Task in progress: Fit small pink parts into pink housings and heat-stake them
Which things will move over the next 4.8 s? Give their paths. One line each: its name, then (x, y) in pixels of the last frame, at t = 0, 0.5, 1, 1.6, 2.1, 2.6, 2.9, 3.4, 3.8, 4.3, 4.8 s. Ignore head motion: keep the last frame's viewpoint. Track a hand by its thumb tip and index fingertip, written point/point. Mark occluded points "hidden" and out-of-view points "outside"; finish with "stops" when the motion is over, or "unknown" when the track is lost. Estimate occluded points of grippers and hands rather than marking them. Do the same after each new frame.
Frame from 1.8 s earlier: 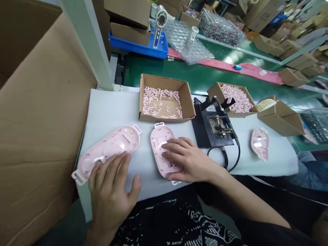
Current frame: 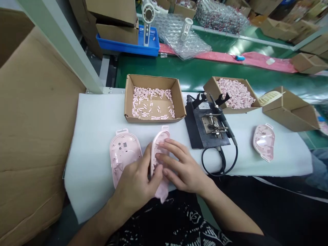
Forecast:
pink oval plastic housing: (126, 160) (123, 163) (123, 166) (127, 164) (131, 160) stops
pink oval plastic housing: (161, 163) (155, 158) (155, 158) (155, 158) (158, 158) (158, 156) (158, 156) (160, 156) (159, 155) (160, 158) (163, 156)
small pink plastic button part: hidden hidden hidden (147, 139) (149, 136) (150, 136) (151, 135) (152, 136) (154, 137) (156, 138) (158, 139)
left hand: (158, 163)/(155, 143) (113, 145)/(113, 137) (115, 146)/(117, 141) (136, 155)/(141, 150) (148, 149)/(150, 141) (147, 145)/(149, 135) (148, 144)/(150, 134) (152, 142)/(152, 138) (155, 138)/(151, 141) (153, 138)/(155, 139) (154, 145)/(155, 144)
right hand: (165, 168)/(158, 156) (155, 116)/(150, 114) (143, 101)/(140, 103) (154, 144)/(148, 141) (155, 141)/(150, 138) (156, 139)/(152, 139) (157, 140)/(151, 139) (159, 138)/(153, 138) (160, 138)/(153, 138) (161, 138)/(154, 136) (162, 136)/(154, 132)

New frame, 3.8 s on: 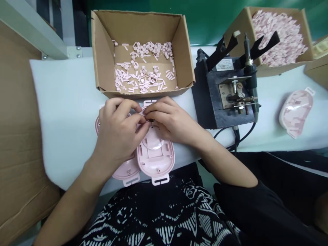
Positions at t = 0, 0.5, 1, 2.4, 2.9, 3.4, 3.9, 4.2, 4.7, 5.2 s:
pink oval plastic housing: (155, 143) (156, 146) (159, 143) (157, 162) stops
small pink plastic button part: (146, 120) (149, 121) (152, 122) (150, 147) stops
small pink plastic button part: hidden hidden hidden hidden hidden (100, 125) (102, 128) (103, 129) (109, 129) hidden
left hand: (148, 121)/(144, 125) (146, 121)/(148, 122) (147, 130)/(149, 128) (126, 154)/(134, 146) (106, 142)/(108, 137) (93, 134)/(95, 122) (92, 135)/(95, 122) (96, 139)/(103, 133) (105, 138)/(114, 133) (105, 135)/(110, 130)
right hand: (155, 121)/(145, 121) (157, 120)/(146, 119) (157, 118)/(146, 113) (153, 75)/(148, 75) (132, 60)/(133, 67) (104, 124)/(102, 126) (101, 125)/(112, 125) (104, 120)/(115, 121) (109, 119)/(114, 119) (164, 131)/(163, 120)

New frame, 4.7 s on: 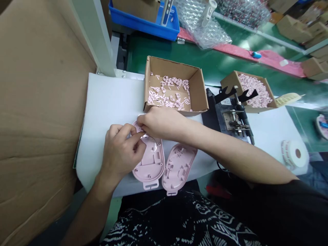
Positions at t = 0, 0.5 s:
right hand: (144, 124)/(145, 125) (188, 139)/(185, 131)

